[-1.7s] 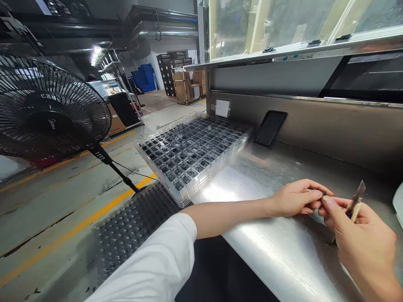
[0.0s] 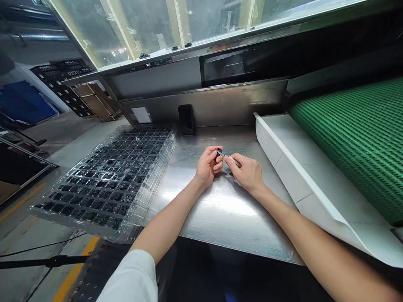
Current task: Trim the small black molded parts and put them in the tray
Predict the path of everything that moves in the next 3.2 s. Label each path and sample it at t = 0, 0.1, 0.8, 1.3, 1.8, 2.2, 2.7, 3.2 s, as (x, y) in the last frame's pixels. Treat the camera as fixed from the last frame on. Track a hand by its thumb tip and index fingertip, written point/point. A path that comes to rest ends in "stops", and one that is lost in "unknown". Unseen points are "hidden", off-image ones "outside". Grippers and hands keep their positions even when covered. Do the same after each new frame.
small black molded part: (219, 152) (219, 151) (219, 151) (219, 152) (218, 152) (214, 162) (214, 162) (210, 159)

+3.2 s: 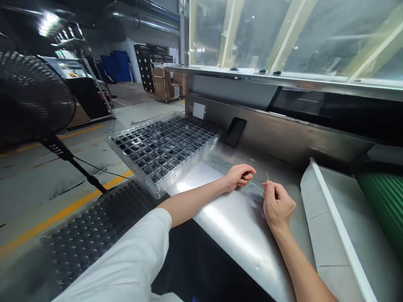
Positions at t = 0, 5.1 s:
left hand: (255, 167)/(253, 173) (171, 119)/(170, 117)

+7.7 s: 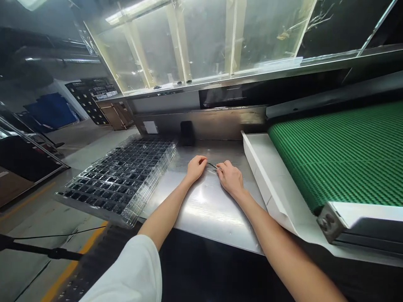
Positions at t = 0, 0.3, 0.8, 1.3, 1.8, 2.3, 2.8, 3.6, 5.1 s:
trimming knife with tape-wrapped handle: (216, 167) (219, 165) (215, 149) (208, 135) (207, 134) (207, 133) (205, 133) (205, 133) (209, 134)
right hand: (219, 169)/(217, 168) (221, 166)/(220, 165) (216, 149)/(216, 149) (206, 136)/(206, 137) (205, 136)/(205, 137) (206, 136)/(207, 137) (204, 136)/(206, 137) (204, 136)/(206, 138) (208, 137)/(209, 139)

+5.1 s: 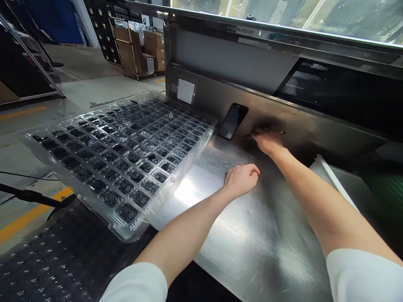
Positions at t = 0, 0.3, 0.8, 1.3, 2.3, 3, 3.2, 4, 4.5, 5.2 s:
trimming knife with tape-wrapped handle: (259, 134) (259, 133) (259, 133) (266, 135) (271, 137) (276, 140) (279, 141) (286, 141) (290, 142) (292, 143)
right hand: (257, 139)/(255, 140) (257, 138)/(253, 137) (258, 138)/(255, 138) (264, 140)/(261, 141) (269, 142)/(264, 141) (273, 144)/(269, 146) (277, 145)/(272, 146) (284, 146)/(279, 147) (284, 147)/(280, 148) (285, 148)/(282, 150)

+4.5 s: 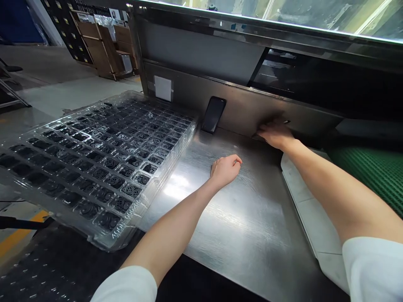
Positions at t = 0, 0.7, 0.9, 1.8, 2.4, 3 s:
trimming knife with tape-wrapped handle: (267, 129) (269, 129) (271, 130) (255, 121) (341, 16) outside
right hand: (262, 134)/(260, 136) (263, 135)/(262, 137) (266, 136)/(264, 139) (258, 125)/(248, 127) (339, 23)/outside outside

